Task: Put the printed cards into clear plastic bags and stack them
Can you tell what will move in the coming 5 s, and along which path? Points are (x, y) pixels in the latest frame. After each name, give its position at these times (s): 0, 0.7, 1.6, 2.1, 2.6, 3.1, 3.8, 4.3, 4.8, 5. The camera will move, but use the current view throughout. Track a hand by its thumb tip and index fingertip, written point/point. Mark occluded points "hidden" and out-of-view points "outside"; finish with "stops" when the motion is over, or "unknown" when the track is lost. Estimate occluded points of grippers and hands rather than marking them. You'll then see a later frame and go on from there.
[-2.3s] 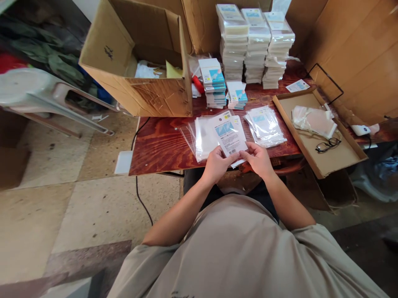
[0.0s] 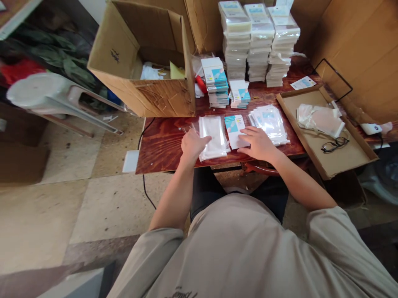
blue and white printed card: (236, 131) (235, 131) (249, 124) (246, 138) (246, 140) (237, 147) (223, 138) (254, 124) (272, 116) (271, 121)
clear plastic bag: (211, 136) (207, 128) (210, 125) (207, 128) (207, 134) (205, 136) (223, 137) (255, 127) (271, 119) (271, 123)
left hand: (211, 138)/(200, 135) (201, 129)/(201, 134) (209, 127)/(206, 126) (223, 129)/(221, 133) (230, 133)/(227, 139) (233, 145)/(230, 144) (229, 144)/(226, 141) (232, 139)/(226, 135) (211, 138)/(202, 133) (211, 136)/(199, 133)
right hand: (239, 148)/(239, 140) (242, 145)/(241, 148) (265, 131)/(265, 133) (262, 137)/(266, 143) (266, 141)/(268, 148) (243, 144)/(236, 143) (238, 147)/(241, 148) (261, 132)/(265, 129) (278, 131)/(283, 124) (280, 127)/(286, 121)

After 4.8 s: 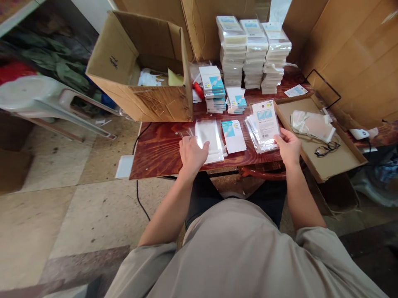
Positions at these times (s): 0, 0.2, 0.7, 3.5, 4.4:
blue and white printed card: (266, 121) (266, 126) (265, 129) (265, 129) hidden
blue and white printed card: (234, 136) (234, 136) (232, 135) (222, 153) (266, 128)
clear plastic bag: (209, 138) (209, 138) (206, 140) (228, 154) (267, 130)
blue and white printed card: hidden hidden hidden (223, 129) (233, 134)
clear plastic bag: hidden hidden hidden (195, 145) (205, 140)
left hand: (207, 142)/(198, 138) (208, 141)/(196, 138) (195, 138)/(195, 144) (232, 157)/(232, 153) (196, 139)/(195, 144)
right hand: (273, 135)/(277, 128) (275, 132)/(280, 126) (235, 151)/(236, 151) (239, 160)/(241, 154) (235, 151)/(233, 150)

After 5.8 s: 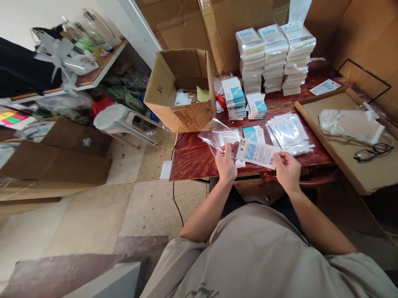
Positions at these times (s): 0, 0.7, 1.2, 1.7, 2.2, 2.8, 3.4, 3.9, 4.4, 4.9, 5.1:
blue and white printed card: (258, 153) (243, 153) (263, 137) (287, 131) (286, 134) (286, 134) (286, 134) (286, 134) hidden hidden hidden
clear plastic bag: (219, 138) (236, 148) (264, 140) (288, 132) (287, 135) (287, 135) (287, 135) (287, 135) hidden hidden hidden
blue and white printed card: (253, 134) (253, 134) (253, 134) (253, 134) (255, 142) (258, 154) (248, 158) (241, 154) (286, 132) stops
clear plastic bag: hidden hidden (231, 146) (231, 146) (227, 147) (222, 147) (242, 155) (242, 156) (286, 134) stops
clear plastic bag: hidden hidden hidden hidden hidden hidden (227, 147) (227, 147) (227, 147) (223, 145) (217, 141)
left hand: (229, 142)/(230, 147) (241, 155)/(243, 153) (249, 156)/(244, 154) (225, 148)/(220, 148) (229, 141)/(229, 144) (241, 150)/(240, 152) (250, 162)/(252, 162) (248, 160)/(243, 156) (228, 150)/(216, 145) (217, 145)/(218, 151) (214, 144)/(218, 148)
right hand: (273, 153)/(273, 157) (256, 161)/(257, 166) (275, 149)/(276, 149) (271, 145)/(274, 138) (269, 145)/(267, 149) (272, 155)/(267, 159) (256, 166)/(258, 170) (255, 167)/(261, 172) (285, 139)/(292, 129) (259, 158)/(258, 160) (261, 153)/(261, 157)

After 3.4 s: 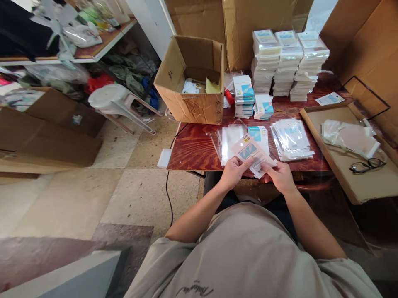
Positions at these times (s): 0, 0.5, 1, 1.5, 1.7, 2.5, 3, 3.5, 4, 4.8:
blue and white printed card: (252, 155) (245, 150) (288, 136) (290, 138) (290, 138) (290, 138) (290, 138) (290, 138) hidden hidden
clear plastic bag: (247, 151) (246, 153) (289, 138) (290, 139) (290, 139) (290, 139) (290, 139) (290, 139) hidden hidden
blue and white printed card: (259, 137) (259, 137) (259, 137) (262, 140) (263, 140) (263, 151) (250, 152) (249, 150) (287, 133) (292, 136)
clear plastic bag: (231, 139) (231, 139) (231, 139) (228, 139) (223, 134) (229, 132) (238, 142) (251, 152) (288, 136) (292, 137)
blue and white printed card: hidden hidden hidden hidden hidden (258, 137) (258, 137) (258, 137) (258, 137) (271, 139)
clear plastic bag: hidden hidden hidden hidden hidden hidden hidden (227, 146) (227, 146) (225, 130)
left hand: (254, 159)/(254, 160) (252, 157)/(246, 153) (230, 145)/(218, 140) (220, 140)/(220, 146) (218, 138)/(220, 142) (239, 141)/(237, 145) (248, 153)/(246, 155) (261, 167)/(257, 164) (225, 142)/(219, 143) (231, 135)/(229, 140)
right hand: (259, 163)/(259, 169) (257, 165)/(262, 171) (287, 142)/(294, 133) (259, 157)/(259, 159) (262, 153)/(262, 156) (270, 156)/(266, 160) (257, 161)/(254, 163) (256, 163)/(262, 166) (291, 140)/(303, 134) (286, 144)/(283, 147)

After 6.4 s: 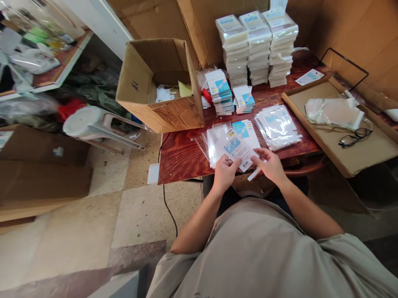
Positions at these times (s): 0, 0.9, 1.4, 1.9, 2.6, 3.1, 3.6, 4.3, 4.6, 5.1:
blue and white printed card: (239, 151) (277, 124) (277, 124) (277, 124) (277, 124) (277, 124) hidden hidden hidden hidden
clear plastic bag: (241, 153) (278, 126) (278, 126) (278, 126) (278, 126) (278, 126) hidden hidden hidden hidden
blue and white printed card: (245, 132) (245, 132) (246, 135) (252, 152) (248, 150) (234, 144) (277, 122) stops
clear plastic bag: (216, 142) (216, 142) (214, 138) (210, 126) (226, 139) (234, 146) (277, 124) stops
blue and white printed card: hidden hidden hidden (246, 131) (246, 131) (246, 131) (246, 131) (246, 135) (242, 157) (249, 148)
clear plastic bag: hidden hidden hidden hidden hidden hidden (221, 144) (211, 131) (209, 127) (213, 134)
left hand: (245, 157)/(240, 154) (210, 144)/(209, 147) (208, 139)/(209, 143) (213, 134)/(209, 137) (242, 150)/(238, 151) (245, 155)/(240, 153) (218, 146)/(211, 143) (209, 140)/(212, 145) (214, 133)/(215, 139) (239, 145)/(237, 153)
right hand: (248, 158)/(252, 157) (253, 151)/(251, 153) (253, 151)/(250, 153) (266, 149)/(263, 153) (251, 151)/(249, 146) (245, 154)/(254, 159) (285, 127)/(290, 120) (258, 144)/(252, 145) (261, 149)/(261, 156) (257, 147)/(256, 149)

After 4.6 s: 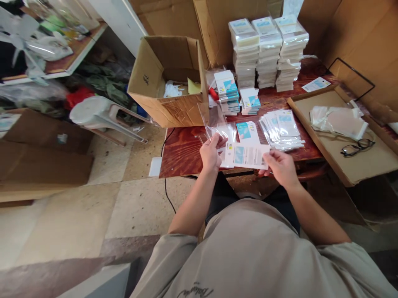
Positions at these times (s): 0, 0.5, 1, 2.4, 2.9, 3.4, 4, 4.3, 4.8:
blue and white printed card: (248, 156) (255, 148) (247, 146) (281, 119) (277, 126) (278, 129) stops
clear plastic bag: (215, 126) (218, 133) (227, 136) (280, 122) (278, 127) (279, 131) stops
blue and white printed card: (248, 132) (248, 132) (248, 132) (248, 132) (248, 132) (249, 136) (240, 155) (247, 149) (241, 151)
clear plastic bag: hidden hidden hidden (224, 143) (224, 143) (214, 131) (216, 124) (214, 132) (220, 132)
left hand: (218, 132)/(219, 138) (242, 145)/(239, 153) (227, 142)/(226, 144) (226, 143)/(218, 139) (219, 145)/(213, 145) (214, 137)/(215, 140) (222, 129)/(221, 138) (233, 136)/(231, 142) (243, 147)/(240, 152)
right hand: (264, 151)/(263, 158) (260, 149)/(259, 151) (254, 153)/(251, 154) (286, 130)/(289, 126) (269, 130)/(277, 123) (253, 152)/(254, 154) (261, 152)/(264, 158) (261, 147)/(261, 153) (250, 149)/(249, 147)

